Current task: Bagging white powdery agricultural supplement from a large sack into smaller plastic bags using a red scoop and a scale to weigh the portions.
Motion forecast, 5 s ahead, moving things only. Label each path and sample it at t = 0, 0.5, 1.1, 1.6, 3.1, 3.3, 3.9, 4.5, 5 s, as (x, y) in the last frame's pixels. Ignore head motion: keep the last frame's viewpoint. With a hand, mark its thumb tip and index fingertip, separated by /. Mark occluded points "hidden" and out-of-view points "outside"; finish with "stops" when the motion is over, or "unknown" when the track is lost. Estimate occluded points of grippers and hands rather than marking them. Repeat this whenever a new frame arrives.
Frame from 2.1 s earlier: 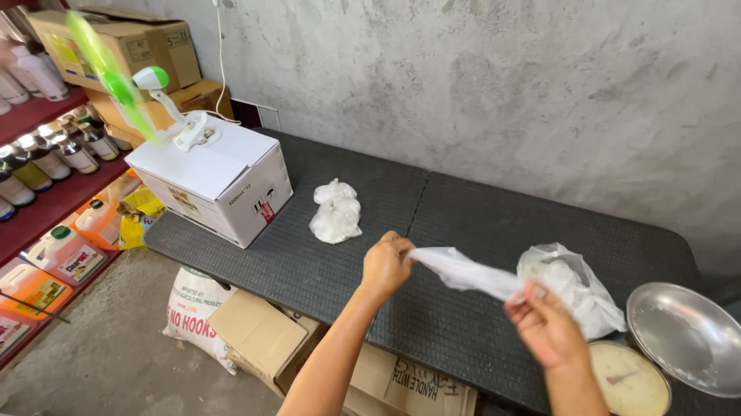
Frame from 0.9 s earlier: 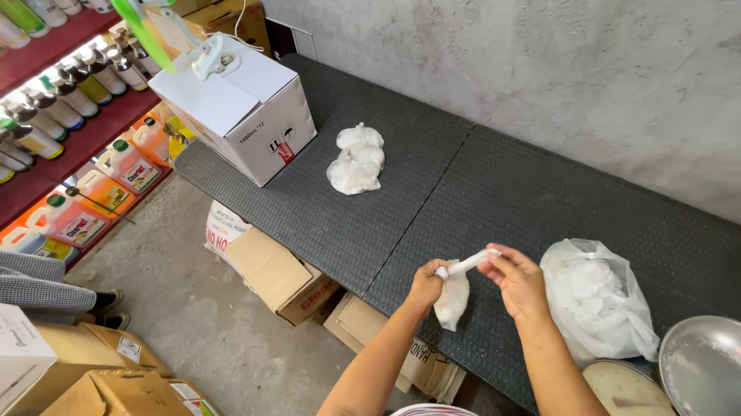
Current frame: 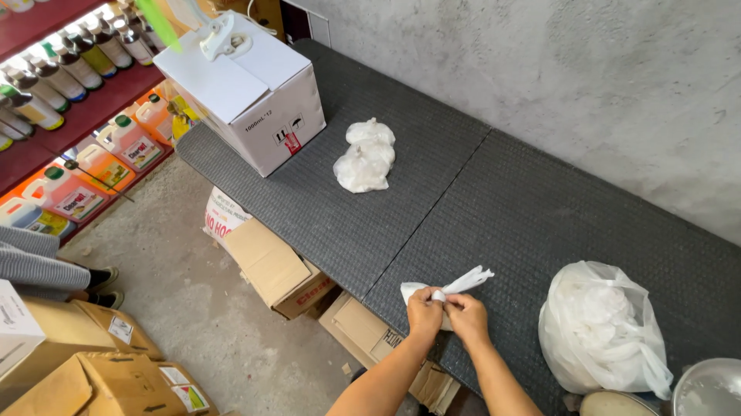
small plastic bag of white powder: (426, 298) (436, 306) (429, 300) (435, 306) (426, 297) (412, 293) (336, 275) (337, 252) (331, 184)
left hand: (438, 299)/(442, 293) (436, 299)/(433, 295) (431, 293)/(432, 296) (436, 319)/(429, 310) (411, 311)/(415, 304) (391, 304)/(398, 295) (297, 285)/(305, 276) (301, 243)/(308, 238) (302, 173)/(305, 169)
right hand: (445, 302)/(444, 297) (442, 296)/(446, 294) (438, 297)/(444, 295) (443, 300)/(447, 300) (430, 306)/(430, 296) (413, 295)/(414, 288) (322, 288)/(324, 277) (323, 247)/(325, 241) (312, 171)/(320, 165)

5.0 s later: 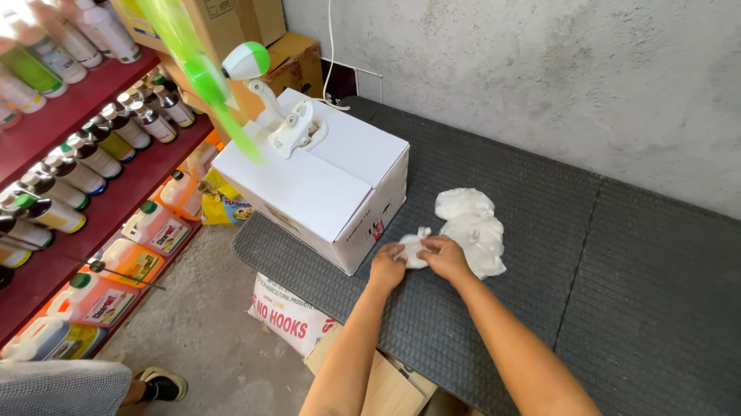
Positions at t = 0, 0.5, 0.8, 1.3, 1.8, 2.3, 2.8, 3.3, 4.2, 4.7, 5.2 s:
small plastic bag of white powder: (415, 250) (399, 230) (399, 230) (399, 230) (399, 230) hidden hidden hidden hidden hidden hidden
left hand: (403, 257)/(403, 249) (411, 294)/(402, 275) (439, 335)/(425, 310) (572, 412)/(559, 372) outside outside outside outside outside unknown
right hand: (418, 254)/(422, 242) (422, 290)/(424, 268) (446, 349)/(447, 317) outside/(600, 401) outside outside outside outside outside unknown

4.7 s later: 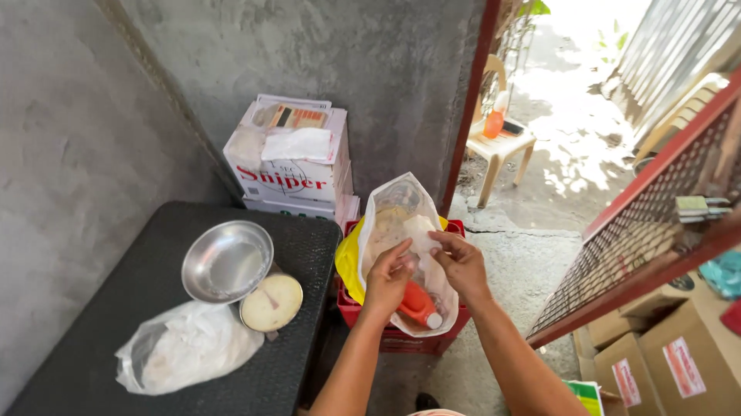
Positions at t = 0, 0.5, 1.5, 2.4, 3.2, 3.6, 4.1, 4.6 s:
empty translucent plastic bag: (419, 240) (408, 247) (390, 252) (413, 252) (434, 264) (433, 261) (372, 242) (227, 248)
left hand: (411, 265)/(406, 241) (392, 252)/(387, 239) (367, 233)/(369, 227) (393, 245)/(395, 237) (412, 256)/(414, 247) (408, 260)/(405, 250) (324, 243)/(324, 232) (200, 279)/(188, 258)
right hand: (431, 250)/(430, 234) (436, 240)/(433, 232) (415, 241)/(421, 224) (433, 263)/(429, 261) (445, 256)/(442, 242) (472, 234)/(461, 233) (415, 239)/(412, 225) (270, 240)/(250, 212)

